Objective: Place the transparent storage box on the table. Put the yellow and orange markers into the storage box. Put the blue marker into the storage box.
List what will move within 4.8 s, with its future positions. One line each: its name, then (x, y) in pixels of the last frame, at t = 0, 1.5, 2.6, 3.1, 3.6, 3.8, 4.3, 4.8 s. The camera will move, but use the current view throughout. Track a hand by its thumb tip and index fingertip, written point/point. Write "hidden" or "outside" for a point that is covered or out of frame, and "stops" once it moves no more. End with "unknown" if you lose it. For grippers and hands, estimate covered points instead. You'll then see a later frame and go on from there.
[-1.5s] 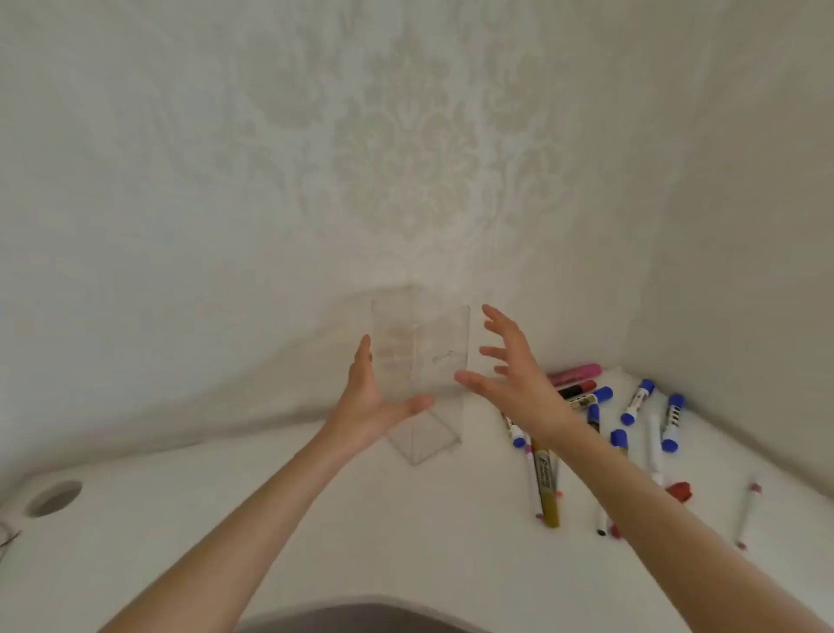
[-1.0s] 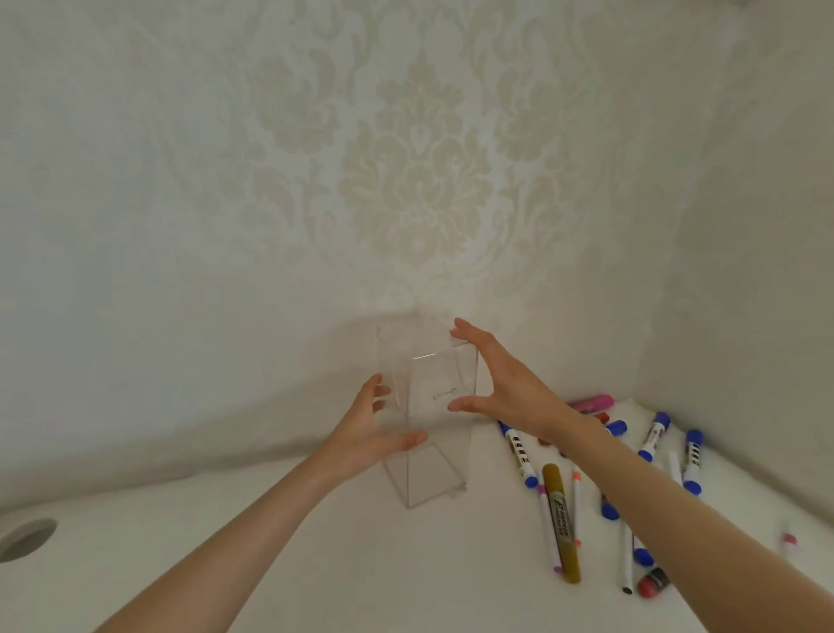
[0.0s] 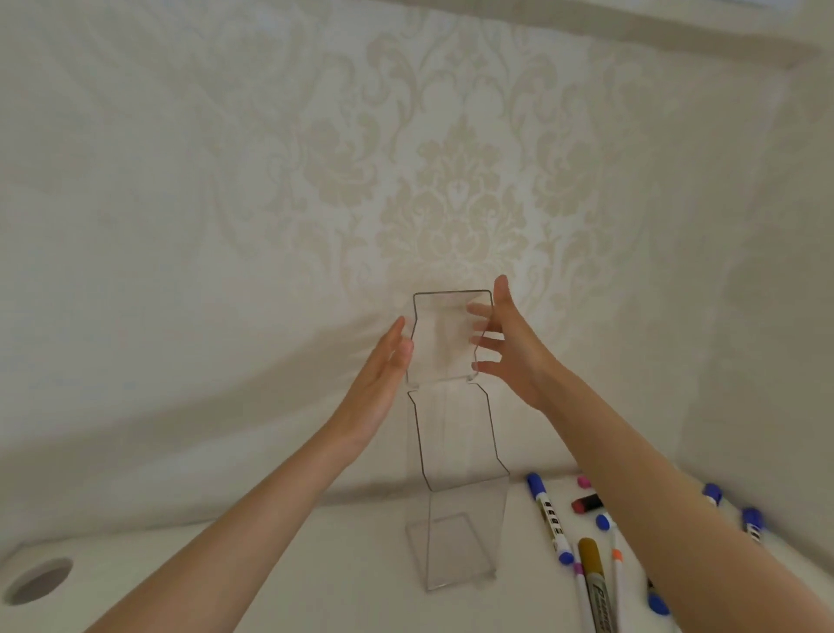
yellow marker: (597, 590) (615, 609) (433, 413) (442, 520) stops
thin white marker with orange band: (619, 577) (603, 550) (496, 402) (476, 502) (453, 534) stops
white marker with blue cap: (658, 598) (658, 598) (658, 598) (658, 598) (658, 598) (658, 598) (658, 598) (690, 604)
left hand: (414, 336)/(411, 309) (437, 539)/(392, 488) (437, 370)/(416, 349) (440, 464)/(441, 452) (468, 520)/(472, 518) (525, 616)/(527, 609) (587, 546)/(535, 527) (555, 525)/(547, 536)
right hand: (498, 278)/(462, 306) (591, 570)/(608, 574) (481, 404)/(483, 381) (467, 462)/(471, 472) (550, 471)/(524, 458) (646, 542)/(632, 535) (639, 564)/(686, 581) (635, 550)/(663, 569)

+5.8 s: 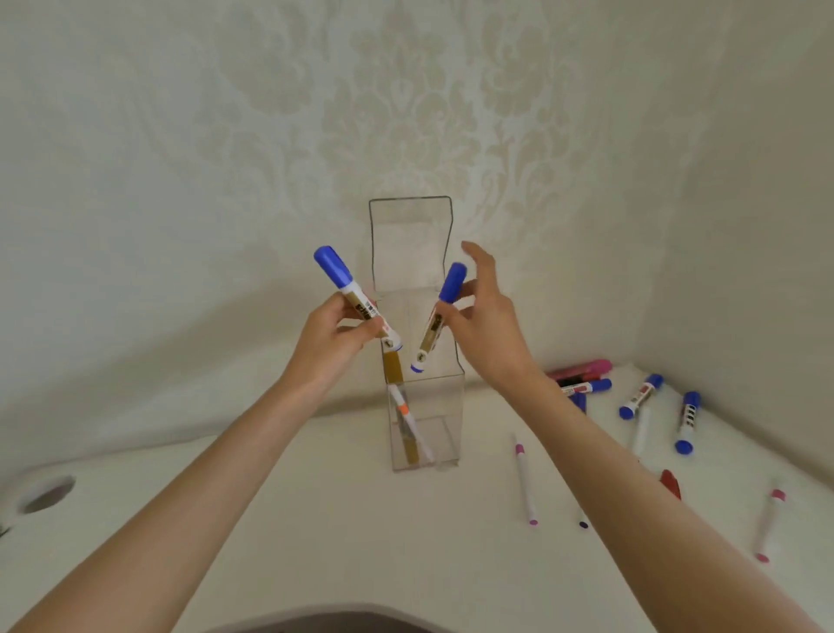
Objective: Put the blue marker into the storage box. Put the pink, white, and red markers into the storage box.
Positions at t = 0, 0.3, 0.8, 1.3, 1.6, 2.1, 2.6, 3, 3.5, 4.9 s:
white marker with blue cap: (358, 298) (368, 309) (409, 304) (415, 393) (413, 385) stops
white marker with blue cap: (438, 317) (421, 393) (427, 404) stops
thin white marker with purple-pink band: (525, 480) (525, 480) (525, 480) (525, 480) (525, 480) (523, 481) (530, 431) (541, 405) (410, 327) (408, 436)
all-white marker: (641, 433) (641, 433) (641, 433) (641, 433) (641, 433) (641, 433) (640, 454) (633, 419) (511, 303) (414, 309)
dark labelled marker with red cap: (670, 487) (670, 487) (670, 487) (670, 487) (670, 487) (687, 532) (677, 438) (670, 439) (545, 338) (501, 343)
left hand: (383, 318)/(380, 308) (389, 329)/(383, 321) (413, 336)/(405, 309) (407, 388)/(380, 327) (437, 377)/(427, 340) (539, 461)/(499, 454) (537, 426)/(535, 436) (555, 399)/(555, 395) (417, 316)/(406, 313) (388, 258)/(387, 250)
right hand: (443, 301)/(457, 249) (407, 352)/(415, 343) (404, 276)/(411, 256) (412, 344)/(405, 347) (503, 329)/(488, 327) (645, 491)/(682, 511) (630, 428)/(649, 443) (621, 416)/(629, 427) (505, 313)/(521, 321) (490, 288)/(480, 313)

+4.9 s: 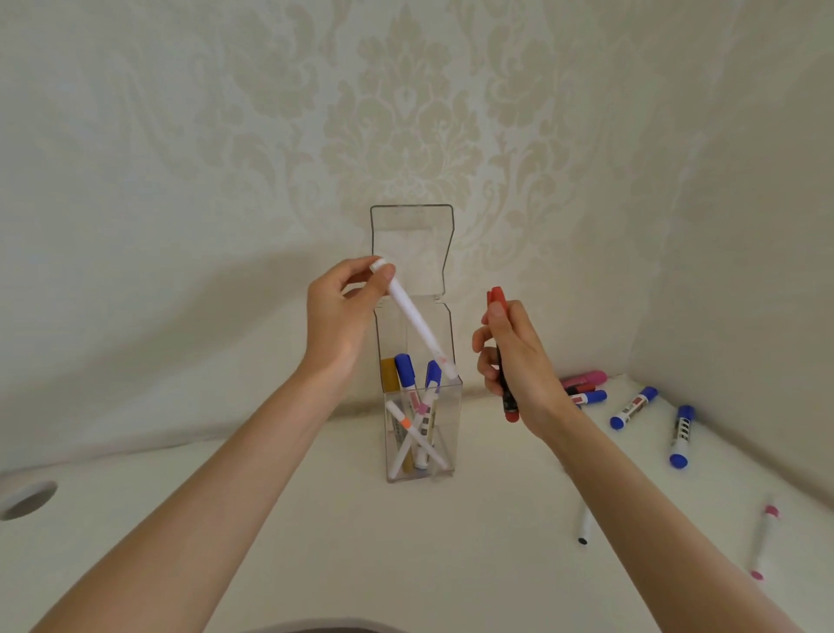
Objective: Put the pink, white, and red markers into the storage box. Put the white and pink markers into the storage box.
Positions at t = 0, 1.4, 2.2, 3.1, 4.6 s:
all-white marker: (414, 317) (422, 416) (422, 416) (425, 414) (413, 413)
dark labelled marker with red cap: (503, 355) (446, 398) (445, 422) stops
thin white marker with dark blue band: (585, 525) (585, 525) (585, 525) (585, 525) (585, 502)
left hand: (389, 265)/(388, 257) (388, 362)/(376, 336) (370, 350)/(373, 348) (377, 361)/(379, 353) (610, 493)/(575, 480)
right hand: (491, 298)/(480, 323) (434, 339)/(442, 338) (414, 346)/(399, 339) (428, 371)/(421, 369) (763, 522)/(769, 528)

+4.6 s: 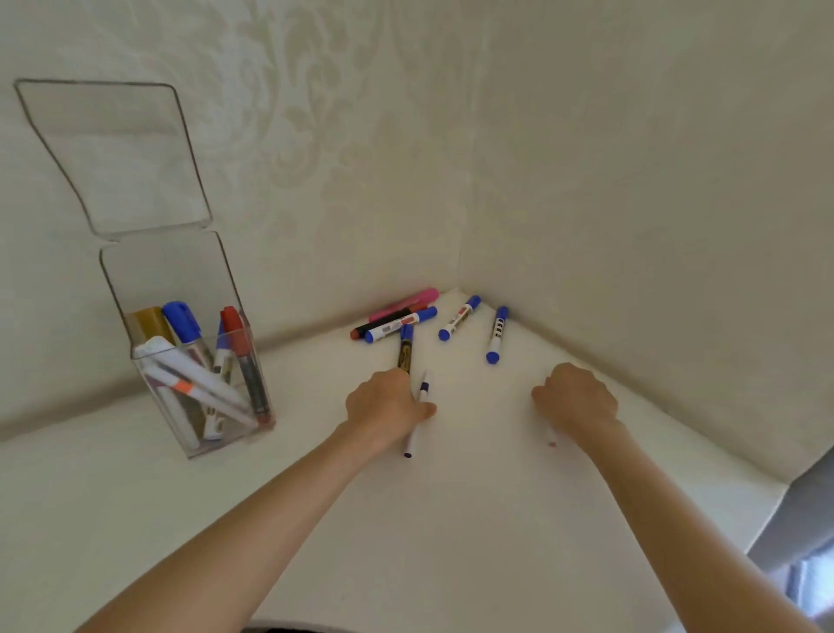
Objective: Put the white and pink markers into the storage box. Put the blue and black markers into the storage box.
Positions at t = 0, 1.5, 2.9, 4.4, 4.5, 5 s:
thin white marker with dark blue band: (417, 415) (145, 305) (179, 345) stops
thin white marker with pink band: (551, 418) (145, 298) (191, 341) stops
black marker with blue cap: (405, 352) (405, 352) (404, 358) (116, 272) (133, 292) (173, 345)
white marker with blue cap: (496, 334) (496, 334) (497, 335) (243, 228) (225, 250) (223, 327)
left hand: (434, 402)/(405, 398) (110, 309)/(118, 304) (421, 341)/(389, 340) (128, 248)/(104, 194) (146, 268)/(127, 218) (173, 300)/(174, 289)
right hand: (550, 392)/(554, 396) (170, 306)/(169, 299) (505, 320)/(522, 331) (230, 206)/(248, 137) (208, 232)/(217, 164) (191, 296)/(193, 250)

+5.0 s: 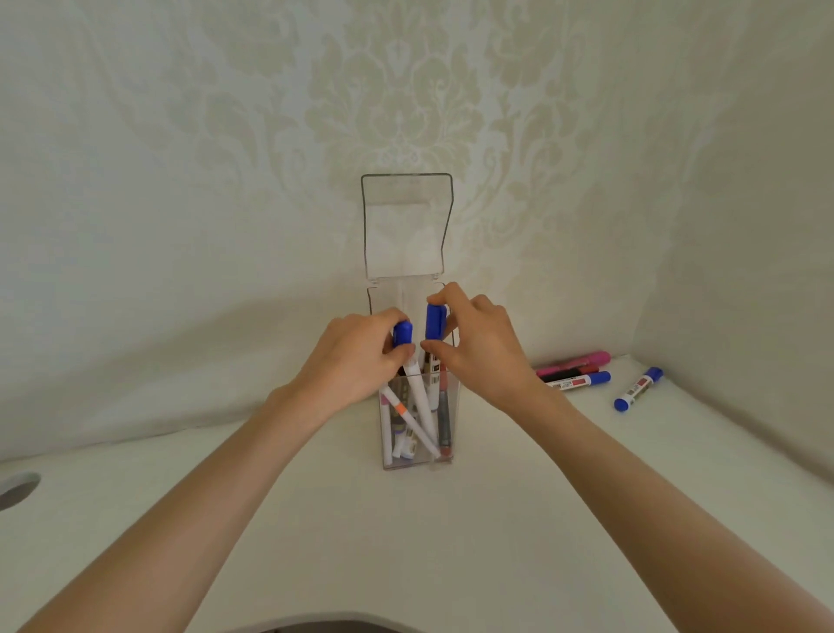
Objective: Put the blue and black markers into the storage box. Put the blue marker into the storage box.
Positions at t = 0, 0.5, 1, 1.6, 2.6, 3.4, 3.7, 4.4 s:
white marker with blue cap: (434, 363) (433, 384) stops
white marker with blue cap: (577, 381) (577, 381) (577, 381) (578, 381) (425, 377) (367, 347) (365, 345) (415, 307)
white marker with blue cap: (637, 389) (637, 389) (637, 389) (637, 389) (524, 358) (447, 321) (438, 369) (430, 411)
left hand: (414, 336)/(410, 327) (369, 347)/(390, 333) (527, 409)/(533, 396) (576, 379)/(566, 367) (429, 379)/(435, 366) (369, 348)/(367, 336) (367, 347)/(363, 335) (417, 313)/(417, 294)
right hand: (424, 335)/(430, 298) (437, 343)/(423, 342) (613, 408)/(595, 397) (630, 369)/(662, 376) (524, 360)/(537, 293) (443, 323)/(449, 258) (433, 349)/(431, 313) (406, 283)/(423, 241)

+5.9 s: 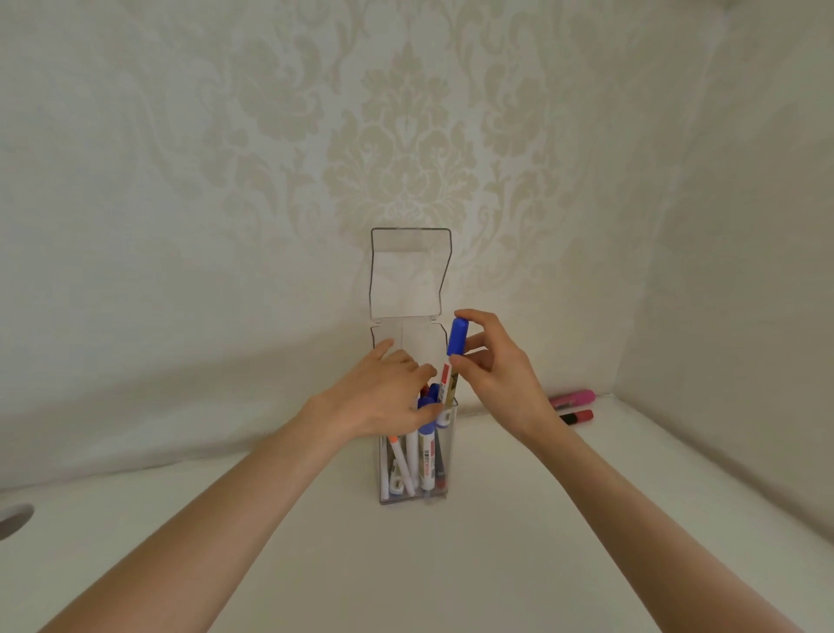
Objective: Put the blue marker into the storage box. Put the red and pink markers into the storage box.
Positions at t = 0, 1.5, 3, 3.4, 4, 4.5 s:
white marker with blue cap: (451, 372) (436, 436) stops
black marker with red cap: (572, 418) (569, 416) (433, 321) (400, 341) (415, 392) (414, 400)
pink marker: (571, 399) (571, 399) (518, 330) (492, 322) (472, 351) (449, 384)
left hand: (441, 400)/(430, 379) (562, 423)/(557, 404) (440, 327)/(433, 315) (408, 343)/(399, 326) (421, 366)/(425, 358) (386, 378)/(406, 349)
right hand: (451, 352)/(453, 310) (630, 427)/(609, 412) (531, 320)/(545, 311) (501, 301)/(509, 290) (469, 327)/(488, 289) (439, 360)/(444, 333)

